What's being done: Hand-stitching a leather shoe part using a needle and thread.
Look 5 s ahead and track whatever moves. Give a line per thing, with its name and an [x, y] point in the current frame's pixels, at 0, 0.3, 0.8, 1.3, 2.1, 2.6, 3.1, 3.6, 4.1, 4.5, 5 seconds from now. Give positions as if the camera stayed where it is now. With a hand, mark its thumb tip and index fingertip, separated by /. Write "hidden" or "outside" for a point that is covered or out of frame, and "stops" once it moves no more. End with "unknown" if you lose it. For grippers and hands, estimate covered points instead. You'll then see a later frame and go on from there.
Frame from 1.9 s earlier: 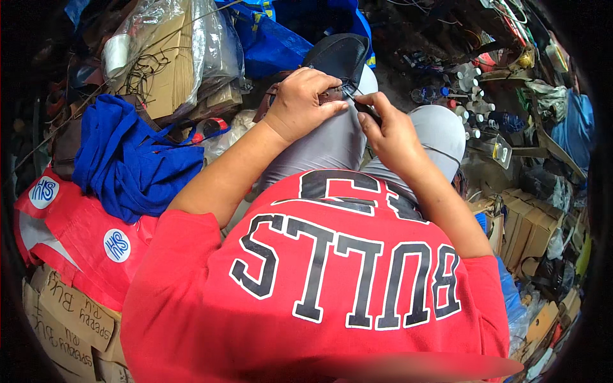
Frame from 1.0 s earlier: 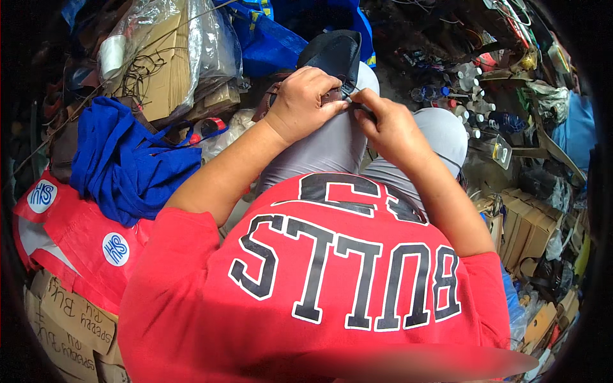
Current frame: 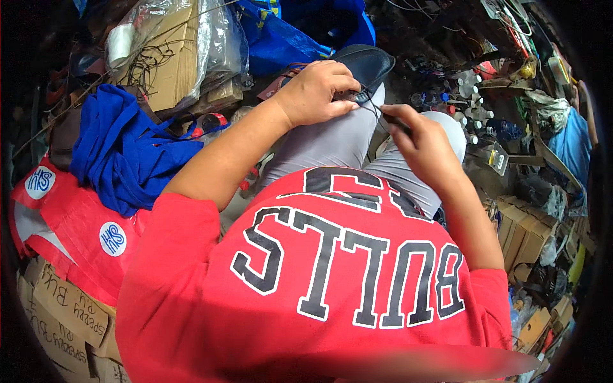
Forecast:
black and brown leather shoe upper: [359, 71] [364, 71] [360, 69] [367, 68] [326, 65] [312, 59] [346, 17] [447, 73] [418, 120] [414, 112] [409, 108]
black-handled pliers: [391, 119] [391, 111] [384, 108] [383, 107] [462, 86] hidden hidden hidden hidden hidden hidden
needle with dark thread: [372, 104] [375, 103] [368, 100] [371, 101] [368, 116] [368, 116] [393, 83] [463, 109] [479, 187] [500, 185] [476, 190]
left hand: [352, 106]/[357, 92] [352, 106]/[358, 89] [348, 105]/[355, 88] [355, 103]/[360, 89] [308, 110]/[318, 83] [295, 106]/[301, 75] [319, 68]/[335, 34] [401, 99]/[433, 82] [400, 141]/[403, 125] [400, 137]/[401, 121] [393, 132]/[394, 115]
right hand: [393, 126]/[390, 108] [390, 121]/[384, 103] [384, 115]/[378, 101] [382, 113]/[376, 100] [463, 76]/[462, 69] [444, 37]/[450, 35] [437, 40]/[440, 31] [492, 147]/[493, 147] [550, 287]/[550, 284] unknown

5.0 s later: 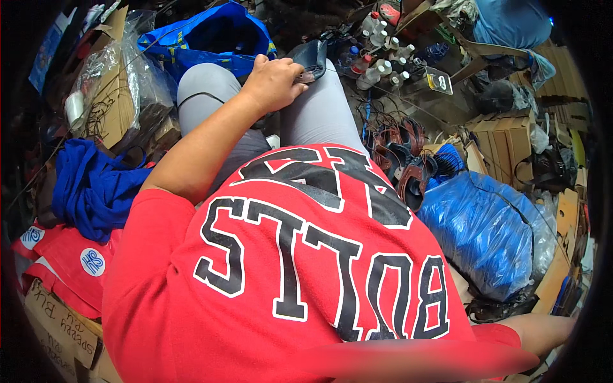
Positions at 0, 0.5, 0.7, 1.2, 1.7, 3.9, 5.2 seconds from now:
black and brown leather shoe upper: [309, 60] [317, 69] [320, 71] [322, 71] [321, 79] [302, 76] [315, 85]
needle with dark thread: [441, 129] [393, 90] [344, 59] [347, 92] [345, 95] [265, 154] [345, 95]
left hand: [306, 87]/[301, 74] [314, 104]/[313, 90] [314, 104]/[313, 91] [318, 95]/[315, 84] [314, 80]/[311, 72] unknown
right hand: [583, 253]/[583, 246] [402, 59]/[391, 41] [330, 71]/[346, 52] [332, 75]/[337, 78] [330, 71]/[335, 76] [322, 71]/[335, 76] [351, 76]/[347, 71]

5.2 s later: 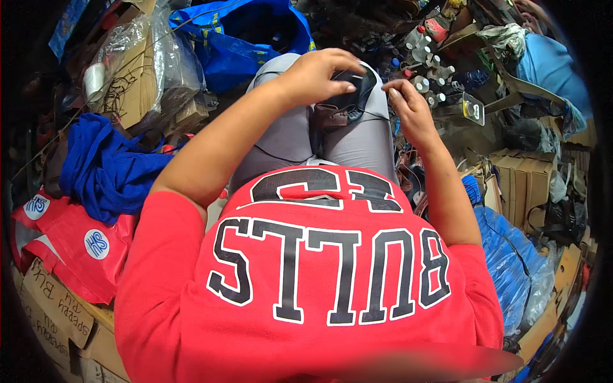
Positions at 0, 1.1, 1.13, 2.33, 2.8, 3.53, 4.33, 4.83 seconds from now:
needle with dark thread: [377, 111] [366, 107] [366, 107] [343, 95] [357, 103] stops
left hand: [352, 93]/[363, 74] [354, 98]/[369, 92] [353, 99]/[369, 93] [283, 65]/[295, 61] [332, 96]/[345, 93] [331, 96]/[345, 95] [344, 95]/[353, 94] [342, 100]/[349, 92]
right hand: [386, 94]/[383, 88] [376, 116]/[371, 105] [375, 117]/[370, 105] [373, 124]/[366, 109] [382, 120]/[367, 106] [382, 115]/[367, 105] [375, 115]/[364, 104] [369, 115]/[364, 101]

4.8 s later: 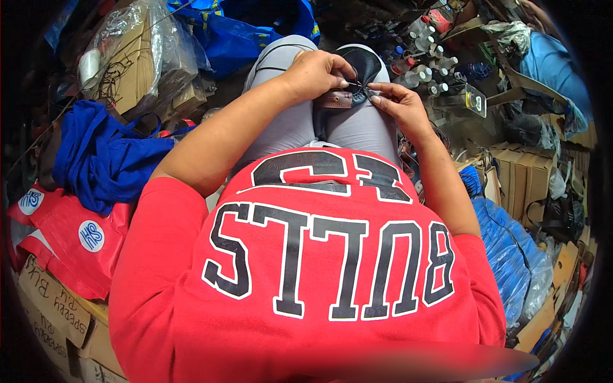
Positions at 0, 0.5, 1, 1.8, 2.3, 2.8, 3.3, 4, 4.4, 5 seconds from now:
needle with dark thread: [362, 87] [364, 89] [378, 100] [367, 88] [373, 98] [375, 99] [373, 93] [380, 96] [378, 97] [377, 92]
left hand: [346, 84]/[352, 76] [350, 85]/[351, 78] [350, 84]/[351, 81] [337, 80]/[335, 79] [205, 44]/[209, 44] [261, 57]/[264, 58] [80, 48]/[76, 48] [233, 50]/[227, 61] [276, 41]/[283, 23] [364, 88]/[365, 78]
right hand: [373, 100]/[368, 86] [369, 93]/[373, 92] [389, 110]/[392, 109] [384, 97]/[378, 93] [442, 118]/[441, 116] [466, 104]/[455, 115] [522, 192]/[525, 184] [432, 120]/[431, 125] [439, 125]/[435, 116] [386, 93]/[381, 87]

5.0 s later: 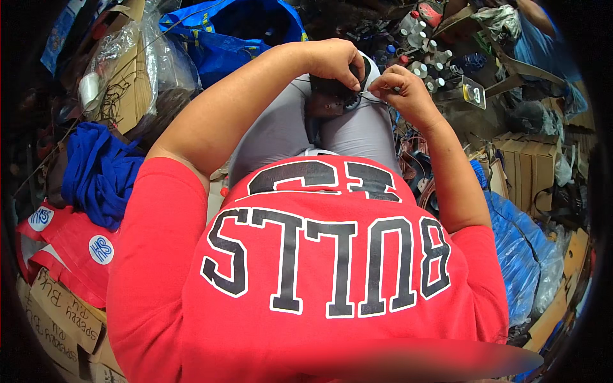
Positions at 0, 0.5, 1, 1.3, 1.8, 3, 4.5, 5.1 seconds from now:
needle with dark thread: [368, 94] [365, 93] [362, 94] [361, 96] [359, 95] [362, 96] [353, 92] [354, 96]
left hand: [354, 91]/[355, 80] [355, 90]/[356, 84] [355, 90]/[357, 84] [354, 91]/[358, 85] [351, 92]/[359, 87] [355, 92]/[356, 88] [346, 85]/[357, 76] [286, 94]/[291, 82]
right hand: [376, 94]/[371, 88] [377, 96]/[372, 89] [367, 100]/[366, 93] [369, 102]/[365, 94] [369, 106]/[362, 97] [372, 102]/[366, 94] [367, 95]/[363, 93] [374, 102]/[378, 97]

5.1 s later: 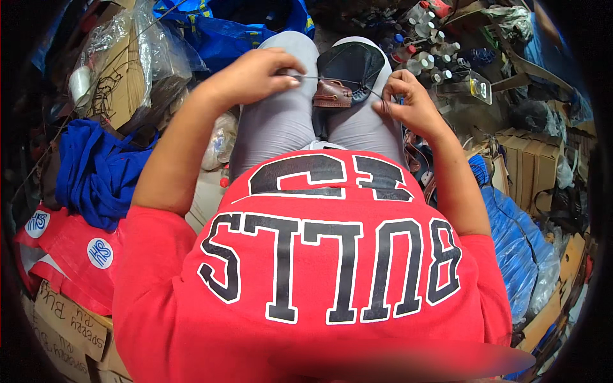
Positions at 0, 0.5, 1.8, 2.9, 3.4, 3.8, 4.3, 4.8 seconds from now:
needle with dark thread: [364, 88] [369, 88] [383, 87] [373, 87] [385, 90] [381, 91] [374, 87] [375, 85]
left hand: [292, 83]/[297, 71] outside/[281, 17] [352, 112]/[342, 93] [374, 79]/[368, 61] [378, 80]/[375, 71] [368, 79]/[376, 71] [365, 80]/[376, 72] [375, 78]/[378, 70]
right hand: [383, 95]/[388, 90] [404, 100]/[405, 104] [361, 66]/[369, 58] [375, 98]/[383, 102] [399, 104]/[392, 92] [394, 100]/[387, 90] [389, 99]/[381, 89] [386, 96]/[377, 85]

